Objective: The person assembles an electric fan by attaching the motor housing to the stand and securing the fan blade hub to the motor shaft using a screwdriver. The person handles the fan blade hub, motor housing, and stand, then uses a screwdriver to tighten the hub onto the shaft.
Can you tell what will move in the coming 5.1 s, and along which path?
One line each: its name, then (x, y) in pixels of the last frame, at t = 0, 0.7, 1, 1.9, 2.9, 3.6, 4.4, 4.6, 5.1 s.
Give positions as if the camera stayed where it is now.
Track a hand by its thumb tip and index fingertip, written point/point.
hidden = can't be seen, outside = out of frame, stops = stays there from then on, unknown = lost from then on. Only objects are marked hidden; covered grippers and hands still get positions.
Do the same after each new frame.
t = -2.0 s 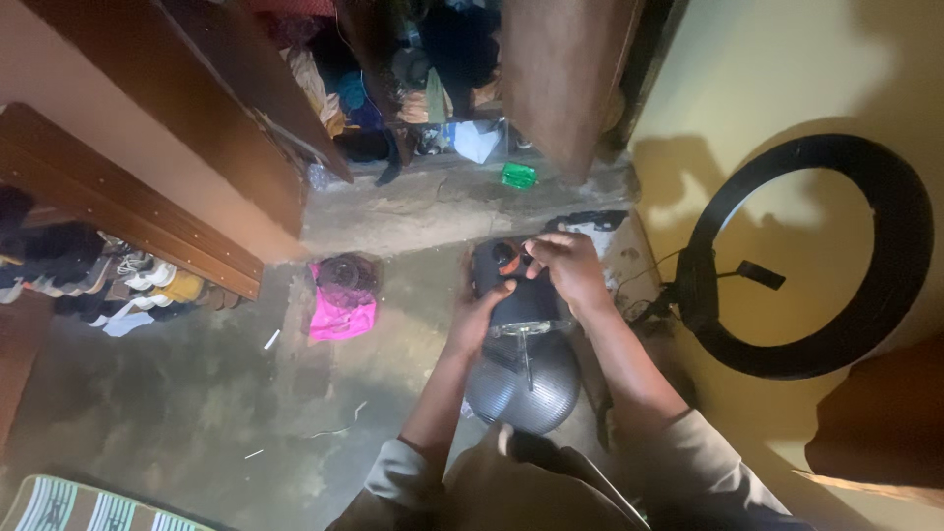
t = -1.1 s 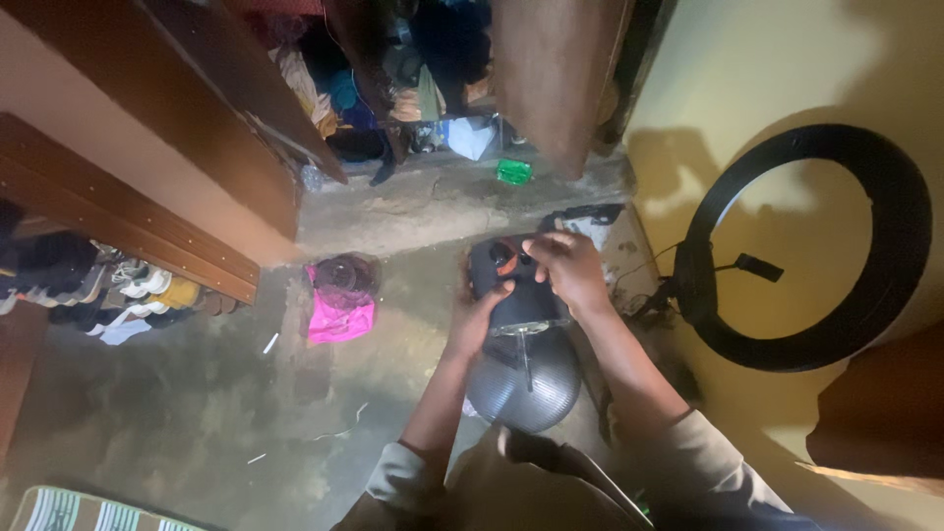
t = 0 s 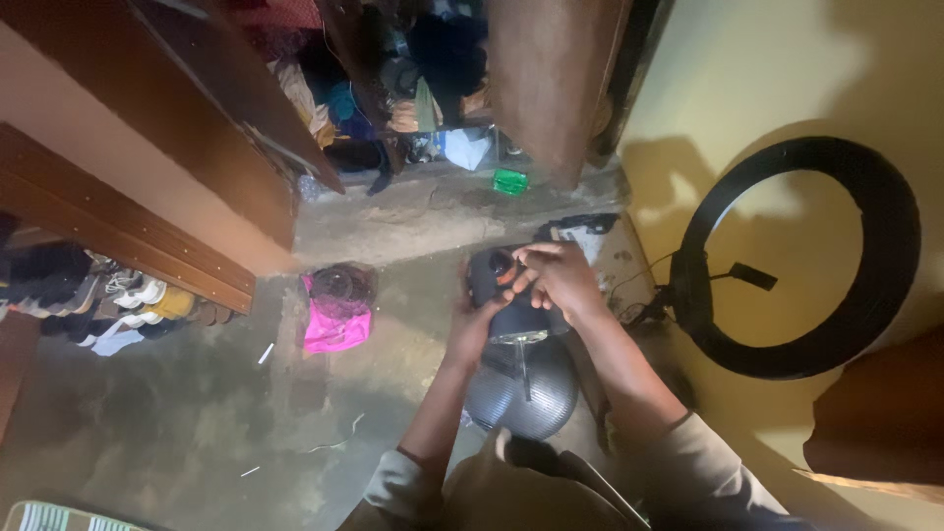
left hand: (508, 296)/(475, 259) (509, 298)/(470, 261) (507, 297)/(469, 262) (506, 300)/(467, 264) (477, 354)/(542, 348) (482, 360)/(539, 351) (485, 359)/(543, 352) stops
right hand: (526, 257)/(517, 258) (528, 256)/(520, 258) (527, 257)/(519, 258) (547, 324)/(553, 351) (551, 369)/(529, 386) (545, 366)/(528, 387) (538, 370)/(523, 389) (534, 369)/(526, 385) (540, 367)/(531, 387)

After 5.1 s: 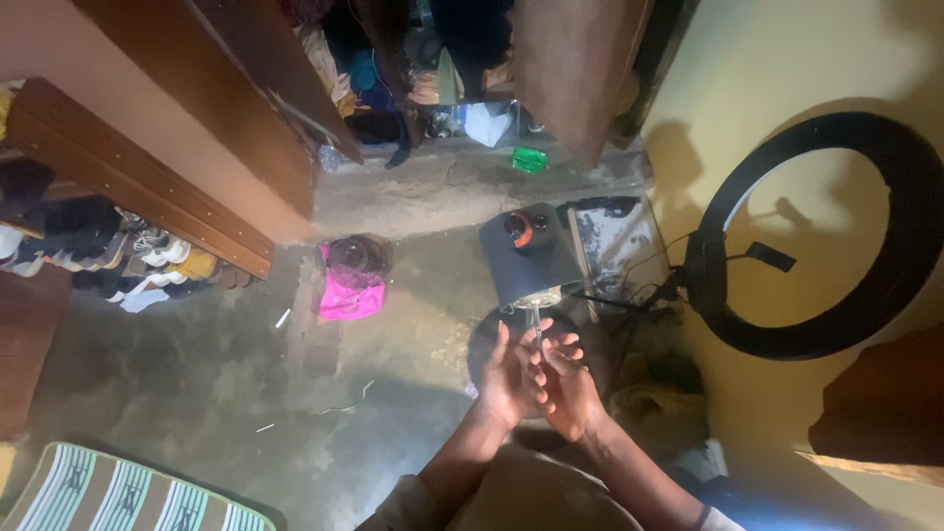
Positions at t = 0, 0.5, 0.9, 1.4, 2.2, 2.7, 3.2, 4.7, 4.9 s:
left hand: (496, 324)/(551, 318) (499, 323)/(553, 326) (500, 329)/(552, 333) (497, 331)/(549, 339) (508, 332)/(548, 355) (509, 332)/(550, 354) (500, 335)/(553, 350) (503, 335)/(551, 350) (545, 352)/(571, 361)
right hand: (549, 341)/(539, 360) (540, 337)/(532, 350) (532, 343)/(529, 357) (543, 345)/(534, 358) (551, 355)/(542, 363) (559, 353)/(541, 364) (543, 349)/(533, 359) (546, 348)/(526, 372) (553, 353)/(529, 377)

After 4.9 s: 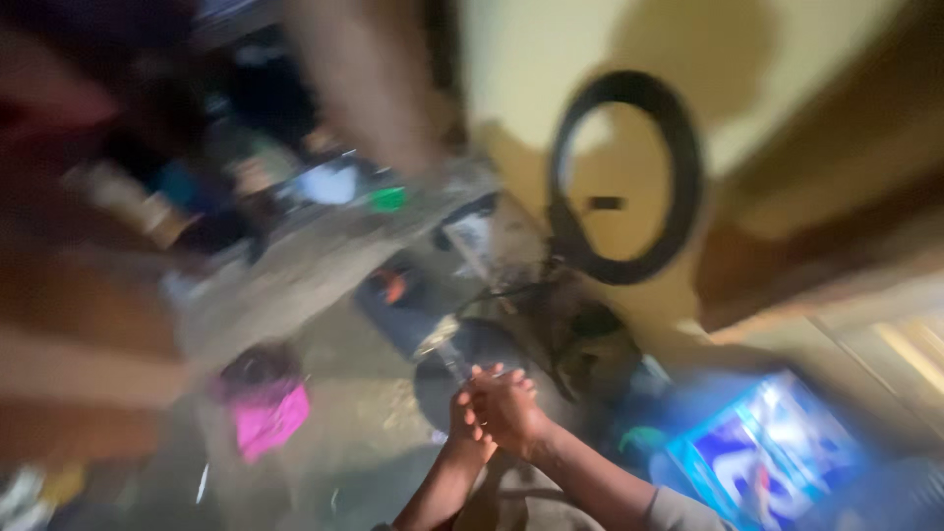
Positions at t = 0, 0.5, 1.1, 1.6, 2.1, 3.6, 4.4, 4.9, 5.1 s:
round black perforated hub plate: hidden outside outside (934, 490) outside (582, 349) (583, 354) (577, 359) (557, 360)
left hand: (472, 371)/(498, 366) (602, 369)/(623, 385) (756, 368)/(777, 404) (793, 401)/(815, 434) (792, 402)/(802, 408) (539, 328)/(552, 329) (535, 336)/(548, 336) (538, 350)/(544, 343) (523, 369)/(525, 345)
right hand: (476, 370)/(467, 403) (629, 409)/(618, 407) (932, 511)/outside (901, 524)/outside outside (753, 366)/(753, 364) (764, 373)/(766, 378) (695, 359)/(695, 359) (613, 359)/(606, 360)

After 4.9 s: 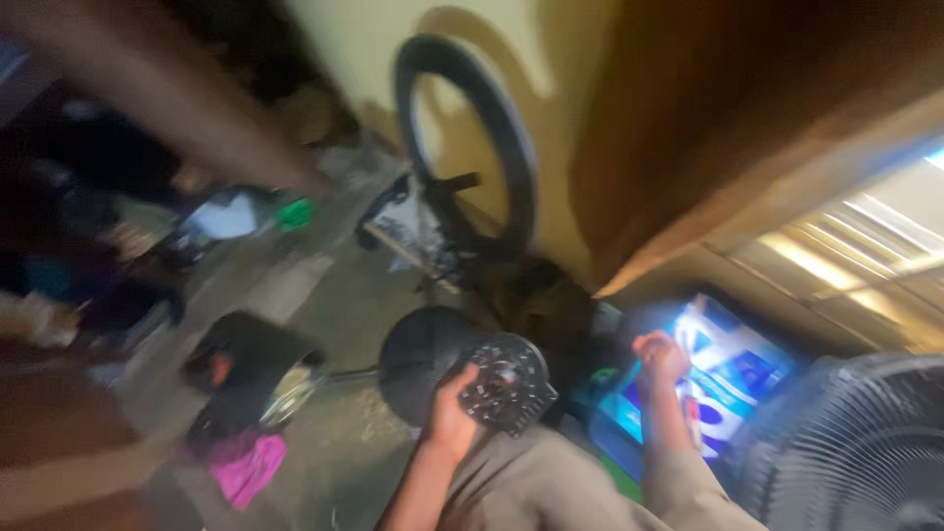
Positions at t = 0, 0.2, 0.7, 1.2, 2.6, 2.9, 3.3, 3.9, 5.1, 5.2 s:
round black perforated hub plate: (504, 383) (483, 392) (380, 462) (313, 479) (282, 448) (280, 449) (272, 443) (252, 450) (267, 423) (269, 420)
left hand: (473, 371)/(483, 357) (457, 399)/(459, 368) (346, 466)/(357, 446) (289, 465)/(294, 455) (270, 442)/(272, 418) (279, 464)/(271, 455) (317, 440)/(344, 431) (326, 437)/(336, 441) (323, 448)/(344, 442) (320, 449)/(343, 443)
right hand: (655, 326)/(656, 326) (568, 347)/(561, 349) (453, 377)/(442, 383) (378, 435)/(380, 427) (354, 412)/(354, 403) (347, 408)/(346, 400) (344, 411)/(344, 402) (334, 414)/(335, 400) (334, 380)/(339, 365) (341, 380)/(342, 364)

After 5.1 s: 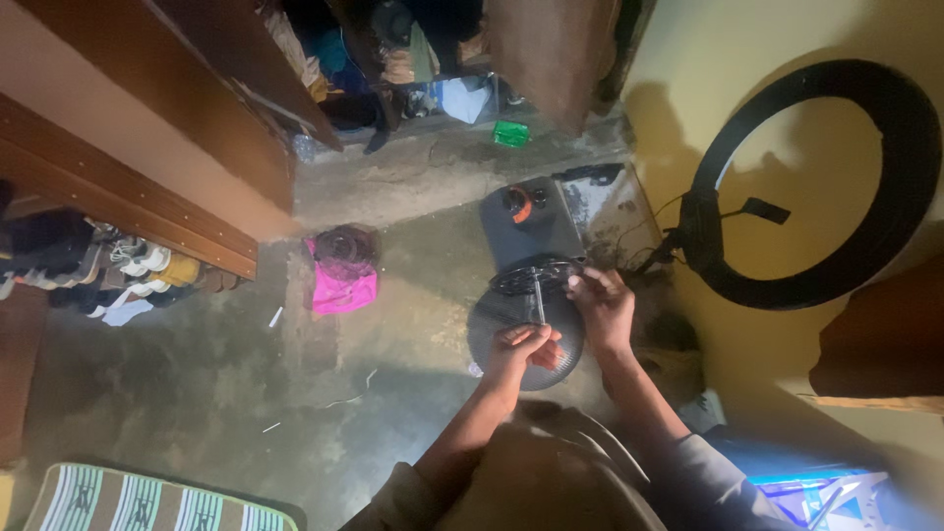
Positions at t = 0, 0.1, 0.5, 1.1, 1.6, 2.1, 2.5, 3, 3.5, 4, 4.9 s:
red-handled screwdriver: (823, 510) (823, 510) (823, 510) (823, 510) (823, 510) (823, 510) (825, 505) (811, 508) (718, 415) (609, 385) (551, 385)
left hand: (544, 328)/(554, 335) (539, 327)/(552, 336) (547, 351)/(559, 356) (574, 366)/(581, 364) (580, 381)/(584, 383) (610, 394)/(610, 390) (658, 412)/(658, 406) (665, 415)/(667, 409) (643, 359)/(641, 356) (545, 322)/(545, 318) (488, 307)/(497, 302)
right hand: (572, 281)/(579, 273) (575, 286)/(581, 274) (592, 340)/(590, 314) (581, 379)/(595, 326) (589, 394)/(595, 361) (653, 411)/(650, 400) (764, 501)/(784, 504) (756, 505)/(788, 500) (663, 453)/(671, 437) (609, 425)/(599, 408) (571, 425)/(561, 411)

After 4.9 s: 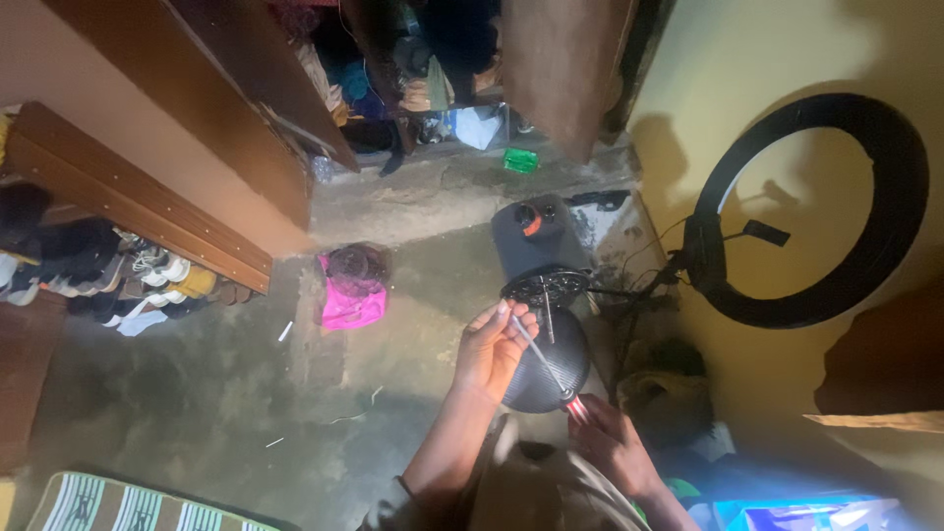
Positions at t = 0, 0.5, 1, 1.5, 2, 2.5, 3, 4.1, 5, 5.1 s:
round black perforated hub plate: (546, 286) (546, 286) (546, 286) (546, 286) (546, 286) (546, 286) (540, 279) (534, 264) stops
red-handled screwdriver: (561, 385) (559, 377) (559, 377) (558, 380) (562, 381) (580, 377) (582, 373) (572, 353) (565, 342) (566, 341)
left hand: (501, 309)/(509, 306) (511, 300)/(521, 300) (514, 300)/(525, 301) (527, 306)/(533, 305) (523, 305)/(539, 304) (513, 302)/(517, 303) (511, 291)/(501, 286) (504, 281)/(497, 281) stops
right hand: (578, 432)/(568, 417) (573, 424)/(567, 418) (571, 424)/(563, 406) (565, 416)/(553, 418) (566, 416)/(552, 415) (579, 414)/(571, 413) (581, 411)/(573, 402) (569, 388)/(559, 379) (568, 378)/(557, 370) (569, 378)/(557, 369)

